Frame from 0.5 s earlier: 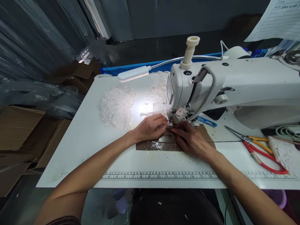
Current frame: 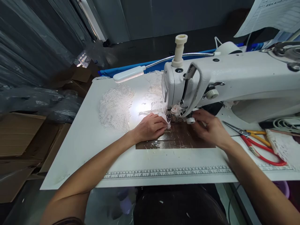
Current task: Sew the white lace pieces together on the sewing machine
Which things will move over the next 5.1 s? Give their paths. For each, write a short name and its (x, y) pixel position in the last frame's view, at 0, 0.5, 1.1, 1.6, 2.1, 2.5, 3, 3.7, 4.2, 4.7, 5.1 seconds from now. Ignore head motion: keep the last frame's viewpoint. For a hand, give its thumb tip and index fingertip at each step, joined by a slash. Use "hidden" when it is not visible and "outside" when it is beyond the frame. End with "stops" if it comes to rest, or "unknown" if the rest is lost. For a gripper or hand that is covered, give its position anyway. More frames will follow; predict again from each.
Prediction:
white lace piece: (165, 121) (166, 120) (162, 117) (161, 115) (157, 125) (160, 126) (164, 125) (163, 119) stops
left hand: (166, 128)/(167, 129) (164, 128)/(168, 131) (165, 122)/(164, 115) (163, 121)/(164, 115) (162, 118)/(160, 119) (162, 116)/(162, 118) (167, 135)/(168, 130) (165, 128)/(166, 128) (166, 125)/(167, 125) (167, 128)/(167, 128) (166, 128)/(167, 127)
right hand: (192, 122)/(184, 120) (201, 125)/(201, 126) (174, 123)/(178, 124) (169, 121)/(173, 123) (188, 126)/(191, 124) (191, 121)/(188, 117) (185, 126)/(181, 125) (180, 129)/(175, 127) (177, 133)/(168, 129) (180, 129)/(170, 126) (177, 129)/(169, 123)

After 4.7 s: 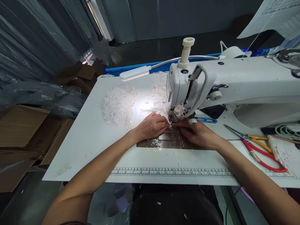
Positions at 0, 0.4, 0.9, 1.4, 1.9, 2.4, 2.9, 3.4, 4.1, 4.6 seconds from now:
white lace piece: (167, 120) (166, 119) (167, 121) (166, 120) (168, 121) (168, 120) (167, 120) (167, 120) (164, 116) (164, 113)

